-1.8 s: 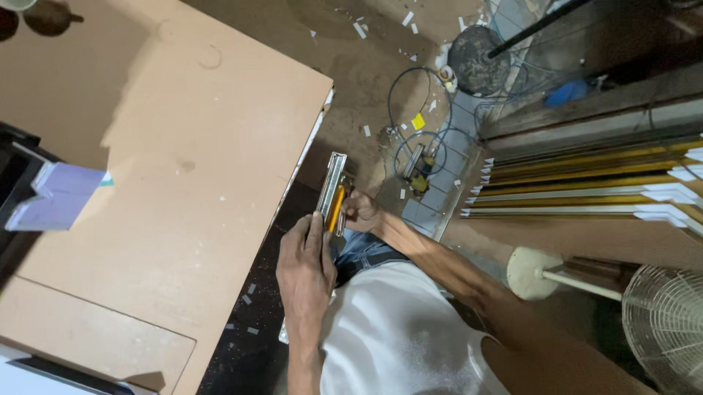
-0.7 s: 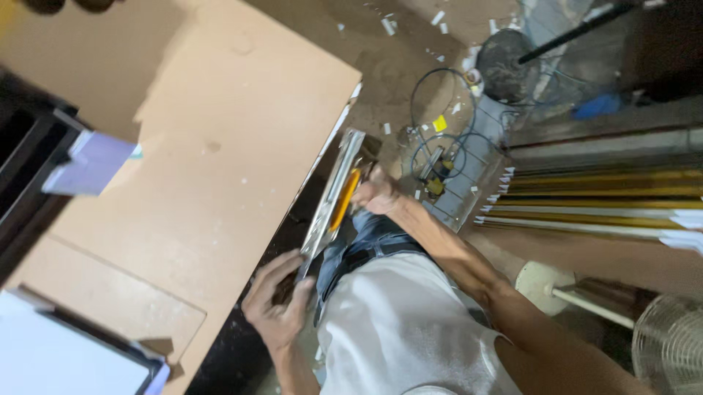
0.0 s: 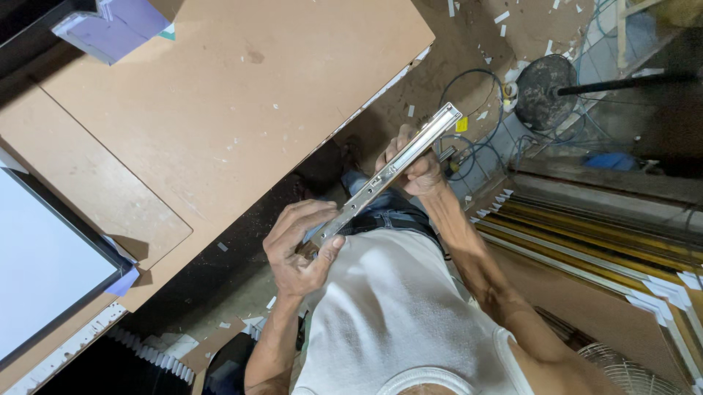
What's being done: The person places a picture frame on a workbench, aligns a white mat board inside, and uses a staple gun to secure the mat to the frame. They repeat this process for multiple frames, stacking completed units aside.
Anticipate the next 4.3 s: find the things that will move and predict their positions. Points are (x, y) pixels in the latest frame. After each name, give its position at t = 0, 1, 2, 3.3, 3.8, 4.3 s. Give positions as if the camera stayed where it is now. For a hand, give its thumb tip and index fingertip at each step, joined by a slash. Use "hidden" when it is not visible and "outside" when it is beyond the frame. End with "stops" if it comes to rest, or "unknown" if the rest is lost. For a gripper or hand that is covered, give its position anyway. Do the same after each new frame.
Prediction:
chrome staple gun with yellow grip: (409, 156) (394, 168) (370, 160) (381, 156) (356, 174) (367, 116)
left hand: (344, 238)/(332, 214) (358, 236)/(342, 214) (367, 232)/(352, 221) (359, 229)/(350, 207) (359, 225)/(333, 198) (347, 142)/(341, 114)
right hand: (408, 175)/(406, 153) (408, 180)/(397, 158) (388, 141)/(381, 112) (392, 149)/(401, 107) (385, 163)/(371, 119) (344, 123)/(355, 102)

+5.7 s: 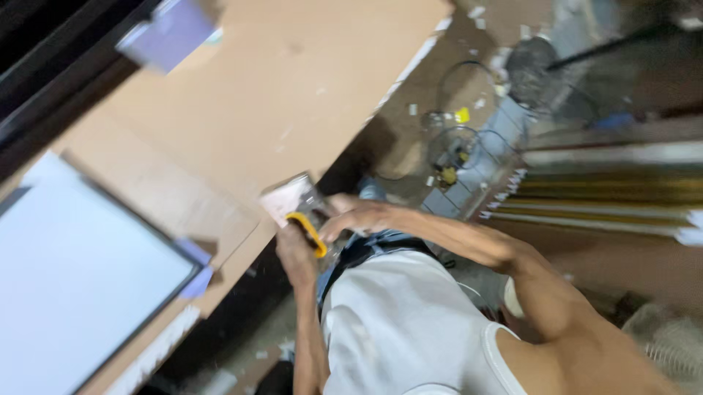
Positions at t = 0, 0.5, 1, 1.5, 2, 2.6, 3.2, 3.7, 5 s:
chrome staple gun with yellow grip: (302, 214) (276, 182) (215, 195) (215, 195) (215, 195) (215, 195) (261, 173) (278, 248) (256, 178)
purple and white paper corner protector: (199, 274) (199, 274) (207, 266) (232, 262) (236, 258) (233, 268) (237, 259) (235, 265) hidden
left hand: (287, 222)/(294, 212) (211, 305)/(167, 298) (217, 282)/(184, 236) (232, 283)/(219, 236) (241, 273)/(238, 257) (234, 282)/(240, 255) (237, 277)/(239, 262) (238, 272)/(232, 264) (232, 257)/(233, 246)
right hand: (327, 233)/(312, 223) (303, 191)/(286, 178) (257, 222)/(240, 210) (251, 243)/(238, 243) (252, 266)/(243, 252) (243, 257)/(247, 256) (284, 186)/(285, 167) (319, 260)/(300, 236) (280, 188)/(290, 180)

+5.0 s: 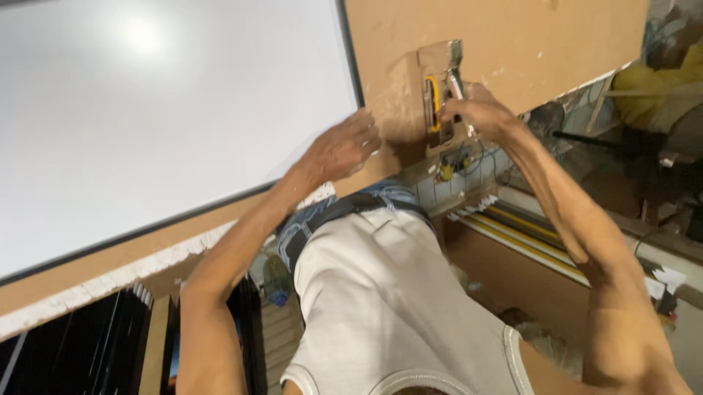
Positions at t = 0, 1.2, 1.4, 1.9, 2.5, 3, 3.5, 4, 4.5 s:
chrome staple gun with yellow grip: (444, 93) (443, 72) stops
black picture frame with white panel: (159, 110) (89, 152) (68, 145) (100, 163) (86, 215) outside outside (116, 165) (79, 167)
purple and white paper corner protector: hidden (348, 125) (352, 111) (384, 155) (386, 182) (357, 193) (157, 383) hidden hidden
left hand: (365, 152)/(373, 143) (332, 151)/(317, 129) (282, 149)/(276, 147) (242, 227)/(220, 236) (191, 226)/(189, 217) (171, 266)/(164, 246) outside outside (151, 53)/(115, 33)
right hand: (443, 115)/(445, 112) (418, 22)/outside (361, 61)/(366, 6) (108, 81)/(70, 10) (136, 113)/(117, 59) (113, 154)/(125, 111) (358, 198)/(380, 217) (307, 178)/(300, 186) (442, 53)/(510, 13)

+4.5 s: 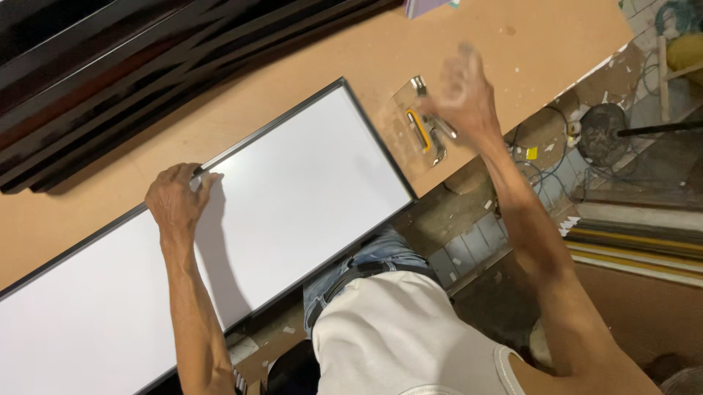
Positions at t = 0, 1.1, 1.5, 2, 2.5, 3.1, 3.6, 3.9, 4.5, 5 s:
black picture frame with white panel: (176, 263) (203, 249) stops
purple and white paper corner protector: hidden (378, 49) (342, 67) (340, 99) (340, 104) (341, 103) (341, 103) (344, 98) (346, 92) (354, 98)
left hand: (214, 174)/(193, 169) (364, 77)/(356, 60) (326, 42)/(316, 48) (320, 88)/(312, 95) (320, 100)/(318, 102) (335, 113)/(327, 104) (332, 110)/(335, 94) (341, 120)/(337, 87) (367, 98)/(339, 81) (365, 104)/(346, 93)
right hand: (415, 110)/(460, 64) (369, 89)/(410, 12) (355, 62)/(361, 27) (359, 103)/(360, 76) (360, 118)/(358, 115) (357, 115)/(354, 117) (348, 114)/(347, 103) (356, 109)/(348, 104) (350, 88)/(340, 76) (433, 139)/(431, 140)

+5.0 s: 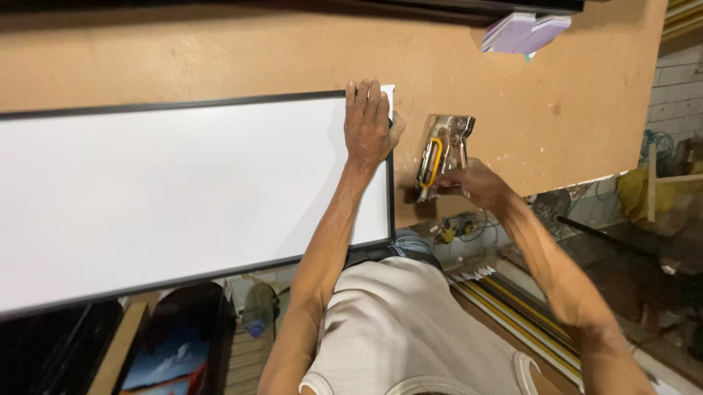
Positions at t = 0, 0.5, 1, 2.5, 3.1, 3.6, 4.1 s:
chrome staple gun with yellow grip: (444, 156) (432, 88) (421, 88) (498, 102) stops
black picture frame with white panel: (154, 197) (154, 197) (154, 197) (171, 183) (147, 165) (157, 161) (157, 161)
purple and white paper corner protector: (388, 94) (390, 94) (388, 96) (365, 85) (361, 53) (371, 57) (371, 57)
left hand: (395, 108)/(384, 87) (395, 112)/(383, 92) (397, 116)/(384, 98) (342, 245)/(342, 236) (344, 224)/(340, 218) (374, 200)/(374, 190) (483, 49)/(479, 35)
right hand: (438, 174)/(436, 174) (460, 106)/(458, 86) (452, 95)/(440, 82) (521, 61)/(561, 17) (519, 49)/(556, 28) (525, 36)/outside (520, 43)/(542, 15)

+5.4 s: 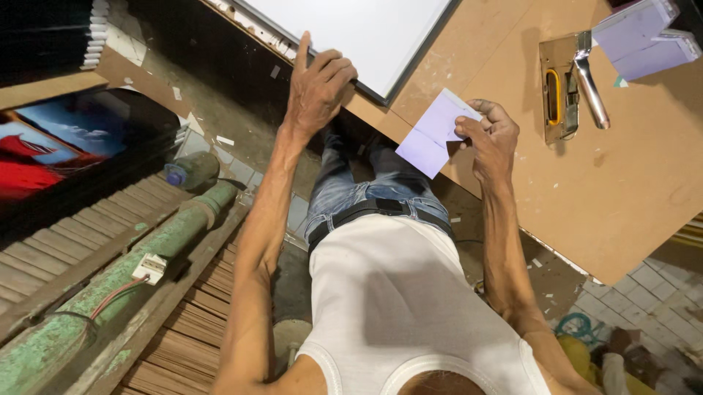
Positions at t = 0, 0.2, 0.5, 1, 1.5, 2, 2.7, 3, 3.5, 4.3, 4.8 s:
black picture frame with white panel: (341, 22) (339, 19) outside outside stops
purple and white paper corner protector: (437, 133) (428, 134) (443, 132) (433, 124) (409, 108) (404, 108) (404, 109) (413, 107) (407, 109) (405, 105) (386, 120)
left hand: (348, 80)/(355, 70) (351, 81)/(355, 70) (361, 86)/(368, 75) (391, 145)/(395, 121) (379, 128)/(385, 110) (379, 119)/(384, 109) (378, 119)/(384, 107) (385, 125)/(393, 99) (391, 117)/(397, 103) (401, 107)/(392, 103) (377, 128)/(428, 106)
right hand: (459, 119)/(466, 105) (452, 121)/(460, 106) (467, 120)/(476, 107) (456, 123)/(467, 115) (430, 106)/(437, 103) (426, 102)/(432, 96) (424, 101)/(432, 93) (429, 113)/(432, 95) (418, 101)/(418, 98) (404, 121)/(410, 113) (402, 121)/(404, 118)

